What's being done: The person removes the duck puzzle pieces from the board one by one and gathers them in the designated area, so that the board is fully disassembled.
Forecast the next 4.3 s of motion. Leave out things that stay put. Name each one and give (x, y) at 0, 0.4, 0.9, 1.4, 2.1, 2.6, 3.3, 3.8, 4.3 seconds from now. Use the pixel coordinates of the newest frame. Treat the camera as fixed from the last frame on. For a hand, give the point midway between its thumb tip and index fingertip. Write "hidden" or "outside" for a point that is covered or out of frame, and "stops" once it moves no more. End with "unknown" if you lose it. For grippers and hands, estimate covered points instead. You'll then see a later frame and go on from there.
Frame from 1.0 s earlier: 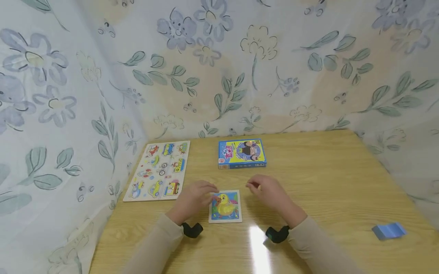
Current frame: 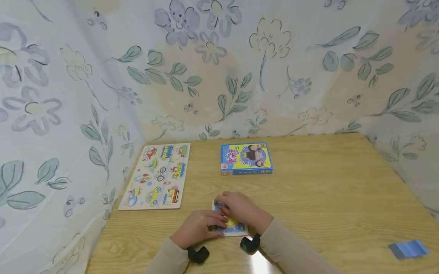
blue puzzle piece with orange beak: (219, 206) (218, 206) (220, 204) (246, 195) (257, 195) (264, 196) stops
duck head puzzle piece: (227, 206) (227, 206) (227, 206) (227, 206) (227, 206) (225, 207) (272, 188) (282, 193) (278, 191)
right hand: (219, 207) (218, 208) (217, 207) (243, 195) (237, 199) (222, 211) (266, 191) (280, 195) (265, 191)

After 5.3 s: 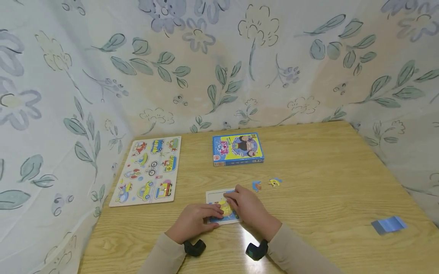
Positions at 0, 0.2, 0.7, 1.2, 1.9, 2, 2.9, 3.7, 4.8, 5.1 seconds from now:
blue corner puzzle piece with pink patch: hidden hidden (231, 196) (251, 186) (293, 178) stops
blue, orange and yellow edge puzzle piece: hidden hidden hidden hidden hidden hidden (213, 204) (214, 207) (259, 206) (259, 206)
right hand: (227, 199) (226, 199) (228, 198) (248, 187) (292, 182) (290, 180) (214, 209) (213, 209) (261, 208) (251, 204)

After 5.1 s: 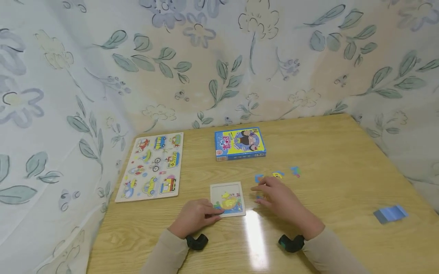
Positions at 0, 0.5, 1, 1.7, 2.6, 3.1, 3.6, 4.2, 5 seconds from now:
yellow cross-shaped puzzle piece: (228, 199) (228, 199) (226, 200) (283, 193) stops
duck tail puzzle piece with pink patch: (236, 198) (236, 198) (236, 198) (236, 198) (235, 199) (234, 199) (261, 186) (298, 191) (298, 190)
left hand: (224, 217) (224, 217) (224, 217) (224, 218) (224, 218) (224, 217) (224, 218) (225, 217) (219, 201)
right hand: (254, 198) (226, 199) (224, 201) (286, 193) (233, 198) (232, 202) (257, 186) (300, 189) (226, 205)

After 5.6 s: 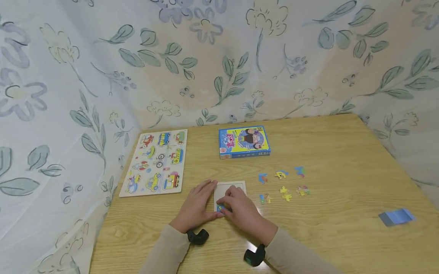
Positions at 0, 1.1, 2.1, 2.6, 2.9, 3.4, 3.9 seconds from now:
blue and green corner puzzle piece: (221, 208) (266, 220) (269, 221) stops
yellow and blue edge puzzle piece: (232, 208) (232, 208) (228, 208) (228, 208) (229, 207) (237, 202) (287, 216)
right hand: (220, 208) (267, 219) (224, 205) (224, 211) (227, 211) (236, 203) (287, 217)

